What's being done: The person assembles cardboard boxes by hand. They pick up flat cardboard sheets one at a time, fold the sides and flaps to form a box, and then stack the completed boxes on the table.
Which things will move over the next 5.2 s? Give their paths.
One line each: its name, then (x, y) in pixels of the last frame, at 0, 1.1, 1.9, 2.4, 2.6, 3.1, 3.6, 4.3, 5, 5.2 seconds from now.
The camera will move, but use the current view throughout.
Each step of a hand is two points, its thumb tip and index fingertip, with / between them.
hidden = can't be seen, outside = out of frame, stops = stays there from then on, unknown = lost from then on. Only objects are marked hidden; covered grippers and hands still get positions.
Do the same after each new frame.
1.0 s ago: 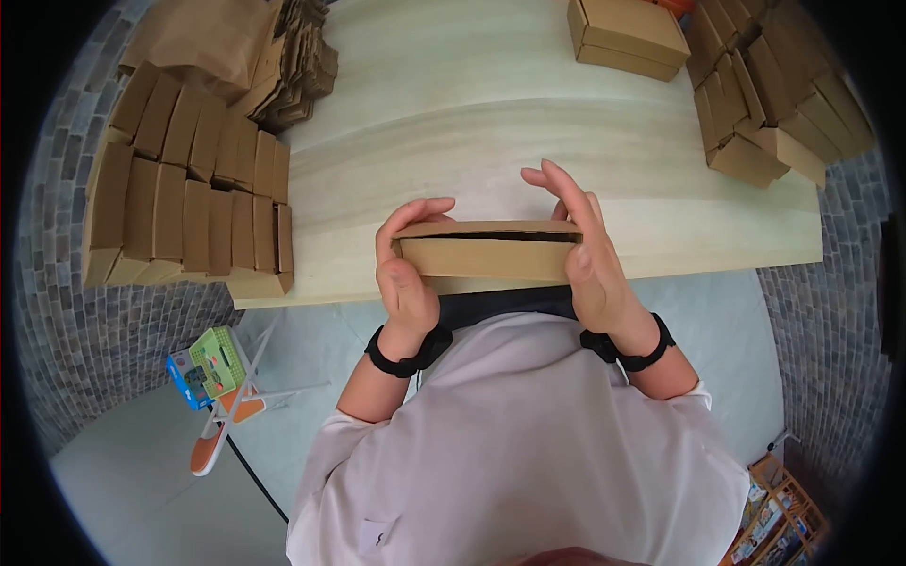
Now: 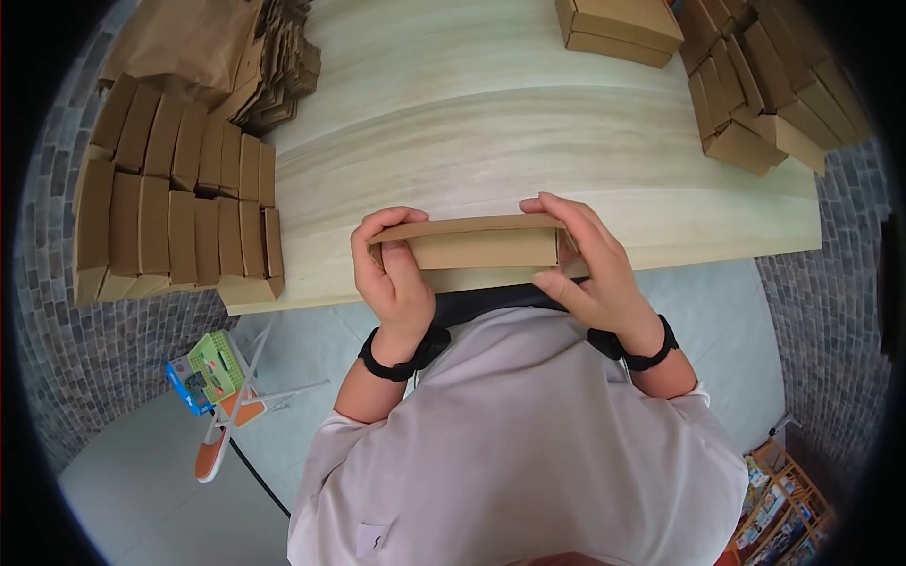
left hand: (388, 236)/(396, 213) (403, 278)/(400, 217) (375, 281)/(398, 197) (382, 272)/(409, 197) (391, 289)/(400, 207) (398, 296)/(388, 223) (398, 293)/(391, 228) (386, 257)/(380, 272) (404, 277)/(394, 283) (406, 287)/(400, 247)
right hand: (535, 276)/(537, 193) (561, 244)/(529, 206) (567, 240)/(538, 202) (567, 239)/(540, 202) (569, 239)/(541, 202) (569, 235)/(544, 199) (572, 234)/(550, 193) (561, 243)/(546, 201) (569, 244)/(548, 203) (569, 242)/(548, 204)

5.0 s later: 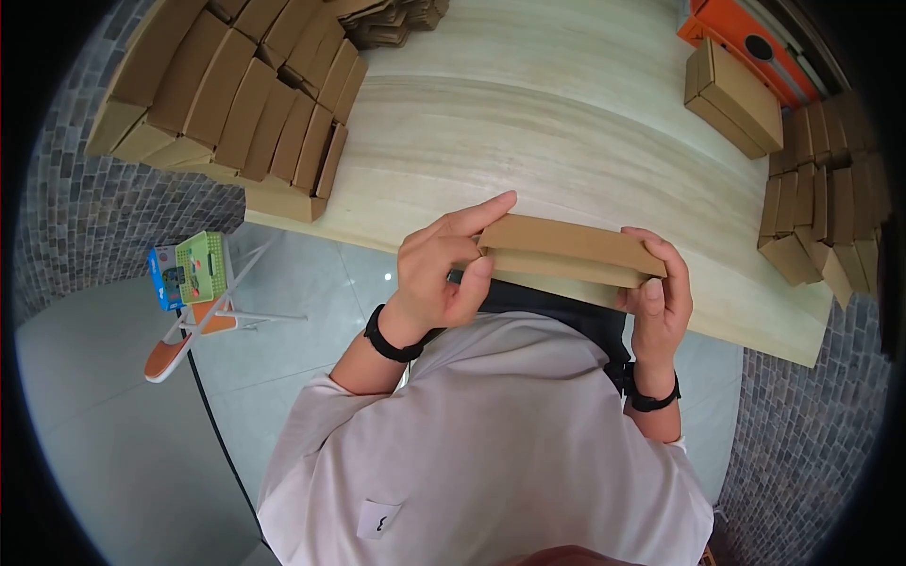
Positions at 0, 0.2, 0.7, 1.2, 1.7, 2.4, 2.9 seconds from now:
brown cardboard box: (571, 250) (573, 251) (571, 253) (572, 256) (575, 254) (589, 224) (625, 197)
left hand: (497, 254)/(478, 255) (498, 265)/(499, 222) (487, 268)/(503, 226) (506, 278)/(505, 232) (497, 255)/(507, 222) (498, 254)/(511, 216) (527, 264)/(543, 190)
right hand: (656, 285)/(641, 239) (656, 283)/(641, 241) (653, 287)/(642, 242) (624, 295)/(640, 249) (628, 289)/(625, 259) (626, 290)/(652, 256) (649, 276)/(686, 233)

